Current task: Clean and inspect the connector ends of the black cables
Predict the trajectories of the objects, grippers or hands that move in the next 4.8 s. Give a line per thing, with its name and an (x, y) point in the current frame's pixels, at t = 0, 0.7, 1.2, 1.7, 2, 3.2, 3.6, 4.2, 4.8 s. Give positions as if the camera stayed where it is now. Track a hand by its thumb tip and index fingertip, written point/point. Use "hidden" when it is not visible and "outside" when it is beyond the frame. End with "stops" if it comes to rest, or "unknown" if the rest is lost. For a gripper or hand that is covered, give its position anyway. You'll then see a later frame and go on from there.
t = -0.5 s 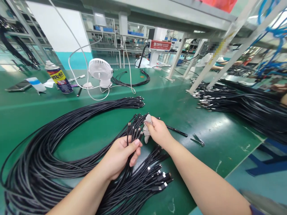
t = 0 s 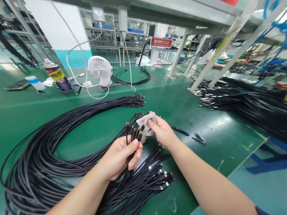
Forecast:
grey wiping cloth: (147, 123) (146, 133) (147, 137) (147, 124) (149, 129) (144, 137) (146, 134) (144, 131) (152, 126)
left hand: (143, 141)/(142, 149) (146, 140)/(140, 152) (145, 140)/(141, 153) (145, 141)/(143, 153) (145, 145)/(146, 148) (148, 142)/(141, 144) (144, 138)/(139, 142) (144, 138)/(143, 145) (143, 138)/(143, 145)
right hand: (146, 119)/(144, 124) (142, 133)/(143, 136) (140, 143)/(141, 140) (145, 121)/(143, 123) (145, 128)/(143, 130) (138, 141)/(137, 138) (140, 130)/(141, 132) (148, 132)/(144, 134) (150, 118)/(150, 125)

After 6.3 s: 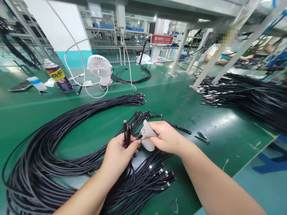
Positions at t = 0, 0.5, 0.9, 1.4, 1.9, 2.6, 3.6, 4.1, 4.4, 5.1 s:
grey wiping cloth: (148, 134) (156, 120) (171, 110) (152, 125) (149, 133) (166, 109) (163, 111) stops
thin black pen-like tool: (180, 128) (180, 128) (180, 128) (180, 128) (180, 128) hidden (152, 120) hidden hidden hidden
left hand: (142, 142)/(137, 141) (143, 140)/(137, 141) (145, 141)/(138, 141) (144, 142)/(137, 142) (144, 142)/(139, 142) (142, 136)/(142, 136) (139, 136)/(138, 139) (143, 135)/(138, 143) (143, 136)/(140, 140) (143, 137)/(139, 143)
right hand: (151, 136)/(151, 139) (156, 121)/(152, 121) (166, 104)/(165, 105) (148, 122)/(148, 123) (142, 134)/(144, 132) (164, 114)/(168, 101) (153, 121)/(148, 121) (147, 135)/(139, 133) stops

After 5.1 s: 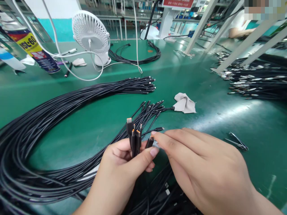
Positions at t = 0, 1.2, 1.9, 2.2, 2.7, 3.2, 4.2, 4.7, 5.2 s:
thin black pen-like tool: hidden hidden hidden hidden hidden hidden hidden (172, 140) (183, 123)
left hand: (159, 149)/(152, 158) (159, 148)/(155, 152) (159, 147)/(154, 154) (158, 147)/(153, 154) (158, 147)/(153, 154) (158, 147)/(153, 153) (158, 146)/(154, 147) (164, 155)/(159, 157) (161, 151)/(156, 150)
right hand: (170, 148)/(152, 138) (169, 145)/(154, 138) (170, 145)/(154, 138) (170, 144)/(153, 137) (169, 144)/(153, 137) (170, 144)/(154, 138) (170, 144)/(154, 138) (159, 139)/(160, 151) (167, 122)/(162, 120)

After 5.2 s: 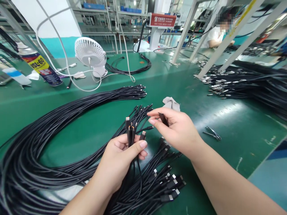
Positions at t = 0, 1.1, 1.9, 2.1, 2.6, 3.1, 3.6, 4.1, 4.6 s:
small bunch of black cables: (131, 140) (133, 140) (156, 156) (167, 157) (158, 158) (158, 158) (158, 158) hidden hidden
small bunch of black cables: hidden hidden hidden (139, 124) (139, 124) (141, 126) (146, 122) (152, 129) (163, 137)
thin black pen-like tool: (164, 119) (163, 125) (176, 104) (175, 101) (174, 104) (173, 106) (182, 112) (178, 124) (171, 121)
left hand: (148, 140)/(144, 141) (148, 142)/(144, 142) (169, 188)/(160, 141) outside/(169, 151) (129, 148)/(126, 145) (135, 151)/(128, 146) (136, 143)/(134, 146) (143, 150)/(133, 158) (168, 151)/(158, 150)
right hand: (152, 119)/(148, 118) (146, 126)/(143, 126) (168, 105)/(166, 103) (173, 107)/(170, 99) (174, 115)/(172, 105) (172, 110)/(170, 103) (174, 94)/(167, 98) (165, 100)/(158, 110) (157, 118)/(161, 127)

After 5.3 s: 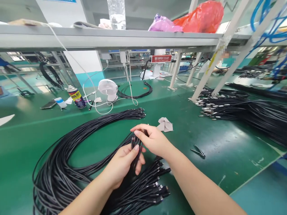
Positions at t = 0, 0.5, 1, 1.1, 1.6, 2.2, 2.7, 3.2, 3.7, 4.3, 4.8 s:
small bunch of black cables: (137, 149) (130, 143) (131, 145) (131, 145) (131, 144) (128, 142) stops
thin black pen-like tool: (146, 133) (143, 135) (144, 136) (144, 136) (145, 137) (144, 135) (143, 135) hidden hidden hidden (164, 135)
left hand: (143, 143)/(143, 150) (138, 140)/(141, 153) (140, 142)/(145, 148) (140, 142)/(145, 145) (140, 143)/(143, 144) (135, 139)/(138, 143) (135, 139)/(137, 143) (134, 139)/(136, 145) (135, 138)/(136, 149) (136, 138)/(136, 148) (136, 139)/(136, 146)
right hand: (136, 131)/(131, 130) (133, 133)/(128, 130) (132, 136)/(131, 140) (133, 136)/(132, 139) (133, 138)/(135, 144) (137, 133)/(136, 135) (138, 134)/(136, 135) (140, 139)/(134, 138) (140, 138)/(135, 137) (141, 139)/(136, 136) (142, 138)/(137, 136)

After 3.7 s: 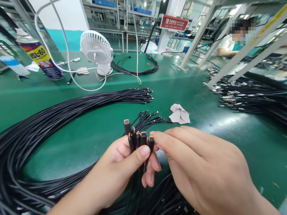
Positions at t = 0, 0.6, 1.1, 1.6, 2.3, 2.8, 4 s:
small bunch of black cables: (138, 146) (139, 146) (138, 145) (139, 144) (138, 144) (139, 145) (132, 146)
thin black pen-like tool: hidden hidden (244, 150) (251, 151) (247, 153) (169, 141) (240, 170)
left hand: (155, 145)/(158, 166) (158, 145)/(158, 164) (156, 144)/(156, 158) (155, 143)/(156, 157) (154, 140)/(156, 153) (155, 144)/(157, 158) (155, 146)/(149, 148)
right hand: (167, 146)/(152, 138) (169, 146)/(153, 137) (170, 143)/(152, 136) (171, 144)/(152, 135) (171, 144)/(151, 136) (159, 141)/(151, 142) (166, 143)/(153, 142)

